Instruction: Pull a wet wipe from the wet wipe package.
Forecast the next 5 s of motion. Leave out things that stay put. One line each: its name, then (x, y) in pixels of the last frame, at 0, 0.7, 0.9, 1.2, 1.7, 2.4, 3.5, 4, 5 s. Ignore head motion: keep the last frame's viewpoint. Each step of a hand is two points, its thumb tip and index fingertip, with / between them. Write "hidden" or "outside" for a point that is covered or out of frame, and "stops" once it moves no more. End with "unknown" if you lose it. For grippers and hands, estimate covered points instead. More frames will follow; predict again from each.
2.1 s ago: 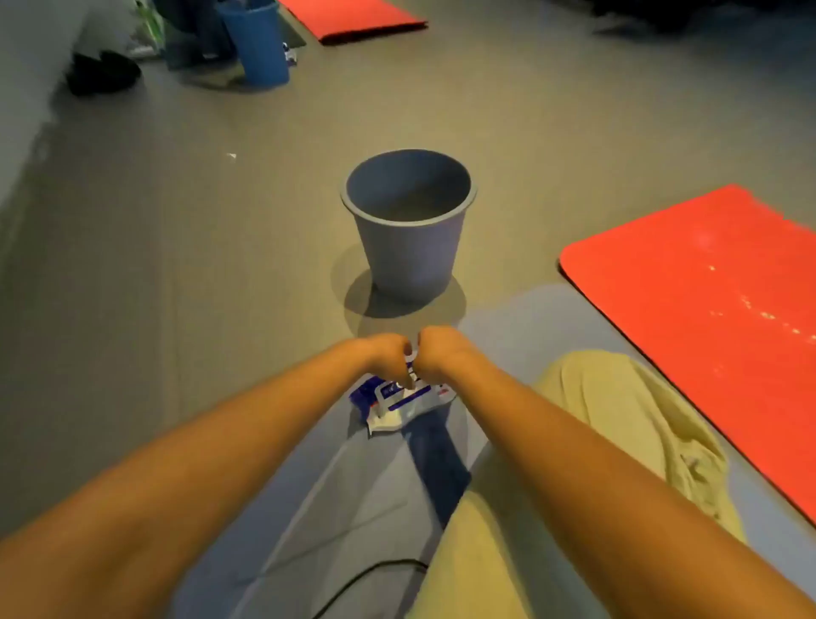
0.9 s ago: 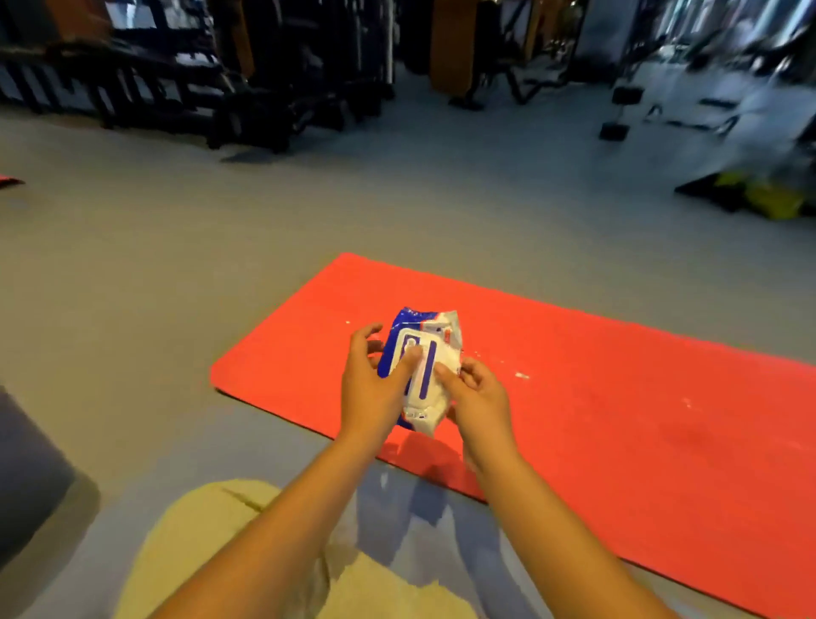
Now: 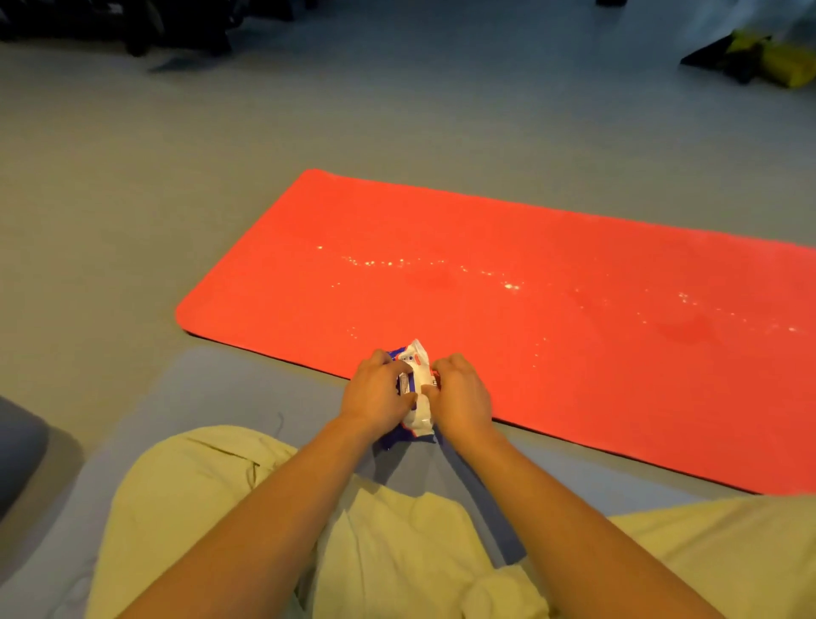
blue and white wet wipe package: (411, 388) (406, 392) (402, 395) (409, 393) (413, 395) (413, 395) (410, 394) (409, 392) (412, 407)
white wet wipe: hidden hidden hidden hidden hidden hidden hidden (415, 378) (418, 357)
left hand: (414, 396)/(409, 373) (417, 390)/(398, 374) (393, 377)/(388, 369) (382, 366)/(391, 347) (394, 386)/(402, 379) (395, 396)/(405, 375) (384, 393)/(398, 384) (401, 398)/(396, 383) (387, 378)/(407, 358)
right hand: (427, 391)/(432, 379) (433, 398)/(416, 390) (428, 401)/(416, 392) (420, 381)/(419, 380) (417, 395)/(417, 396) (418, 395)/(416, 402) (421, 395)/(426, 400) (421, 390)/(418, 389) (410, 364)/(415, 350)

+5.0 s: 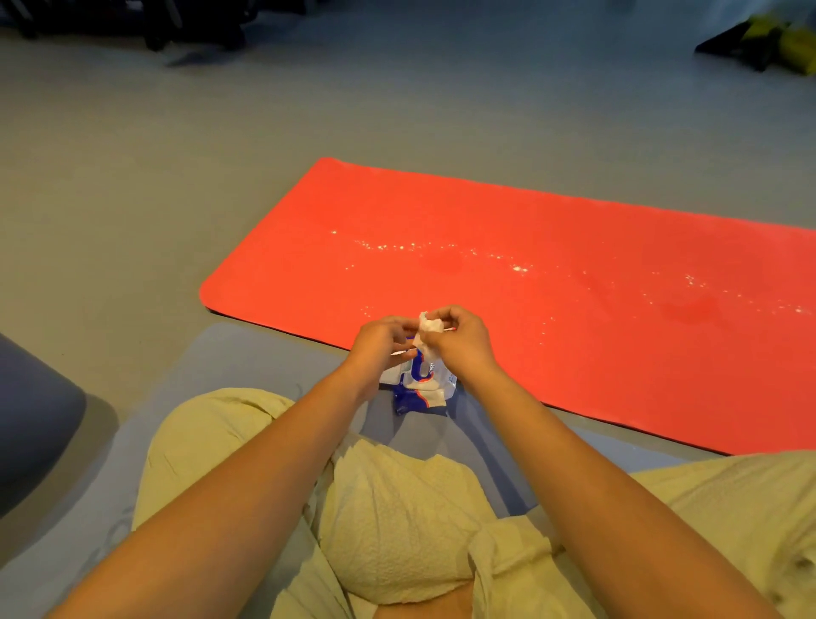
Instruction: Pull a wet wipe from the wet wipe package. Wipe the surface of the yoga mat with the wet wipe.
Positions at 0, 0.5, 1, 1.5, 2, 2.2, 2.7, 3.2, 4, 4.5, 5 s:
blue and white wet wipe package: (423, 376) (426, 370) (442, 365) (439, 362) (363, 323) (269, 336) (169, 431) (159, 430) stops
white wet wipe: (430, 331) (448, 344) (428, 334) (407, 324) (386, 313) (291, 320) (122, 411) (233, 316) (376, 304) (366, 301) (380, 305)
red yoga mat: (552, 297) (552, 297) (552, 297) (552, 297) (552, 297) (552, 297) (552, 297) (552, 297) (552, 297) (506, 287) (517, 283)
left hand: (400, 350)/(419, 332) (417, 345)/(422, 334) (453, 384)/(432, 365) (445, 388)/(425, 352) (364, 334)/(358, 309) (287, 338)/(281, 323) (171, 451)/(157, 431) (174, 336)/(187, 335) (357, 312)/(373, 310) (327, 315)/(313, 300) (336, 321)/(301, 324)
right hand: (422, 337)/(427, 324) (461, 356)/(447, 340) (482, 347)/(478, 348) (470, 376)/(468, 371) (400, 313)/(399, 307) (301, 317)/(296, 314) (123, 396)/(115, 392) (244, 301)/(235, 299) (368, 339)/(378, 318) (371, 349)/(371, 320) (392, 329)/(383, 328)

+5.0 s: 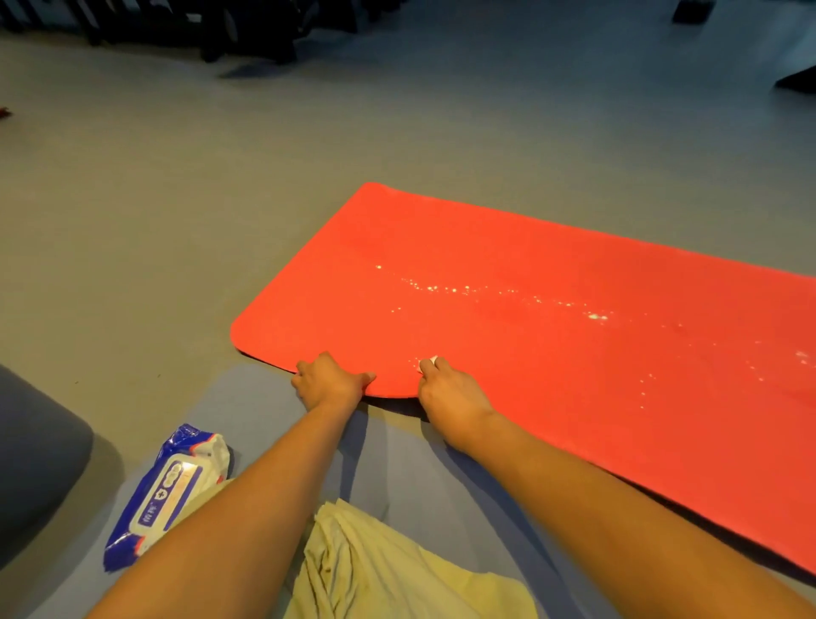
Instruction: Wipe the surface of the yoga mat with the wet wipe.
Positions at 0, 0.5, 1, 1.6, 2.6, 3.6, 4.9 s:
white wet wipe: (431, 364) (499, 396) (445, 357) (336, 337) (373, 340) (380, 362) (392, 306)
red yoga mat: (593, 351) (649, 339) (581, 331) (494, 315) (531, 314) (546, 312) (532, 324)
left hand: (376, 373)/(336, 373) (425, 414)/(401, 403) (378, 382)/(376, 363) (317, 333)/(326, 324) (356, 345)/(368, 345) (368, 340)/(373, 345) (397, 338)/(388, 329)
right hand: (443, 396)/(432, 391) (521, 434)/(506, 426) (441, 362)/(444, 366) (340, 341)/(333, 338) (378, 338)/(375, 339) (389, 367)/(385, 370) (402, 308)/(399, 308)

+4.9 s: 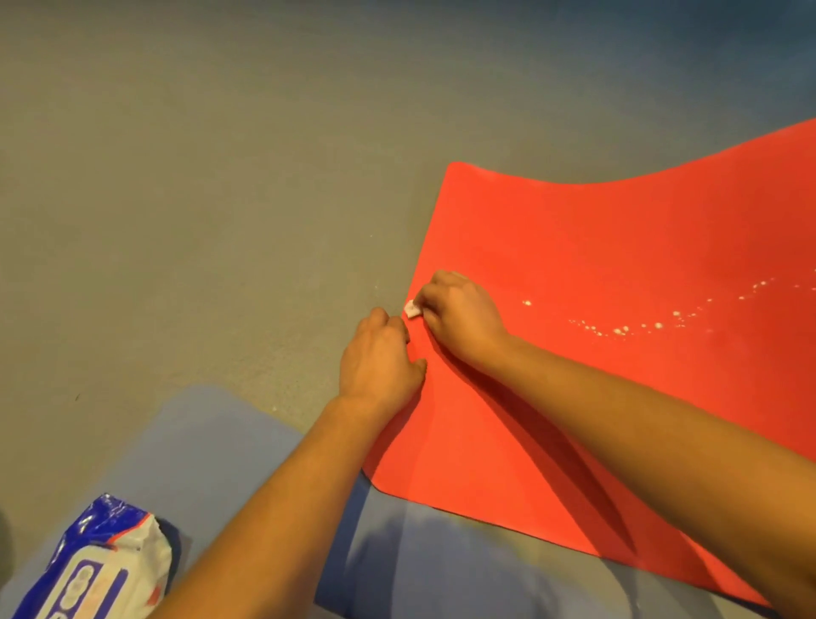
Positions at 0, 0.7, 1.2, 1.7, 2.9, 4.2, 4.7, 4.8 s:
white wet wipe: (413, 309) (427, 246) (429, 255) (439, 209) (460, 245) (476, 206) (456, 302) (457, 295)
left hand: (419, 358)/(406, 342) (430, 362)/(432, 329) (450, 353)/(440, 316) (455, 338)/(441, 313) (460, 306)/(446, 281) (443, 304)/(444, 285) (424, 290)/(422, 283) (424, 291)/(419, 285)
right hand: (427, 313)/(422, 312) (440, 248)/(435, 248) (445, 269)/(439, 270) (453, 223)/(450, 226) (477, 261)/(469, 262) (492, 211)/(488, 212) (470, 317)/(470, 319) (468, 301)/(472, 305)

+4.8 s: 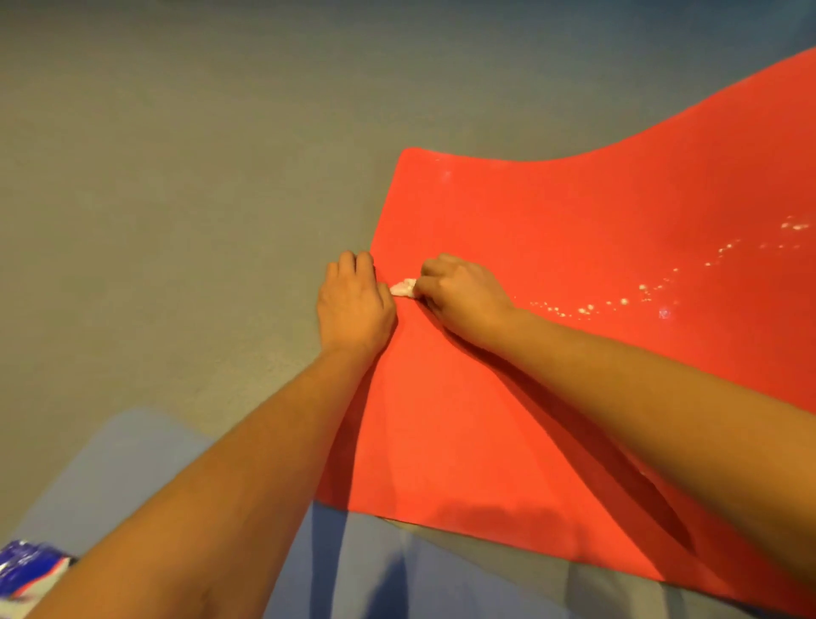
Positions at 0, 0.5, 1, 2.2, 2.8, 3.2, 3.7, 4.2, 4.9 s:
white wet wipe: (405, 288) (407, 304) (404, 406) (332, 435) (348, 530) outside (325, 550) (355, 357) (359, 345)
red yoga mat: (599, 338) (622, 331) (707, 341) (568, 396) (548, 394) stops
left hand: (372, 287)/(368, 282) (366, 324)/(353, 306) (327, 389)/(313, 380) (330, 423)/(314, 374) (368, 464)/(328, 364) (379, 429)/(333, 366) (345, 389)/(349, 340) (336, 366)/(350, 342) (339, 367)/(348, 333)
right hand: (415, 293)/(424, 297) (412, 316)/(431, 323) (430, 412)/(428, 410) (356, 441)/(343, 440) (374, 528)/(359, 515) outside (351, 558)/(345, 554) (374, 368)/(372, 371) (374, 356)/(375, 357)

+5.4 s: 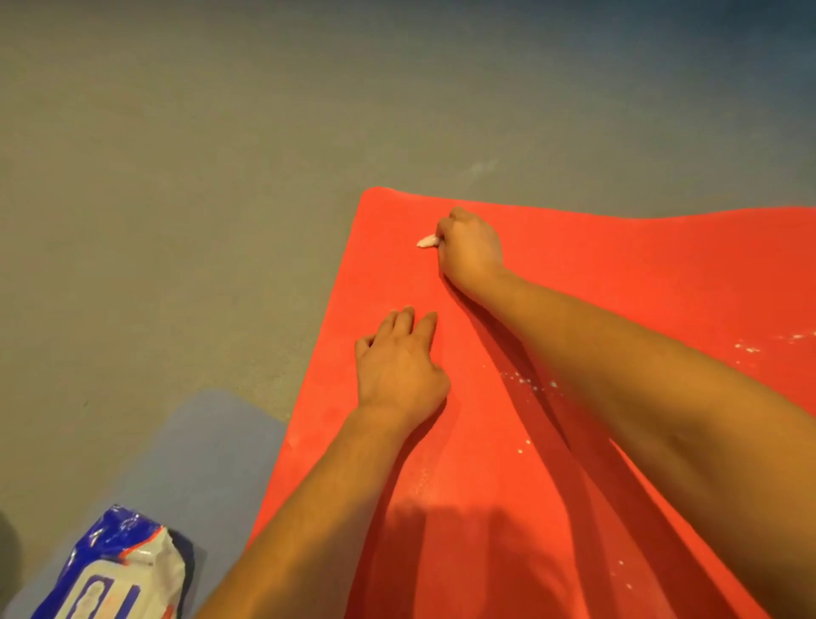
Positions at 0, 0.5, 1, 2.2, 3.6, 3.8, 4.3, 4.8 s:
white wet wipe: (430, 241) (438, 246) (445, 218) (452, 277) (462, 353) (462, 454) (458, 437) (474, 427)
left hand: (426, 363)/(430, 313) (488, 381)/(439, 313) (490, 378)/(440, 309) (463, 383)/(425, 309) (426, 374)/(441, 341) (426, 372)/(443, 338) (433, 385)/(444, 352) (442, 420)/(450, 373)
right hand: (448, 246)/(446, 247) (450, 249)/(443, 252) (463, 227)/(459, 228) (465, 281)/(472, 281) (473, 357)/(477, 363) (470, 463)/(479, 467) (468, 437)/(481, 446) (487, 431)/(486, 420)

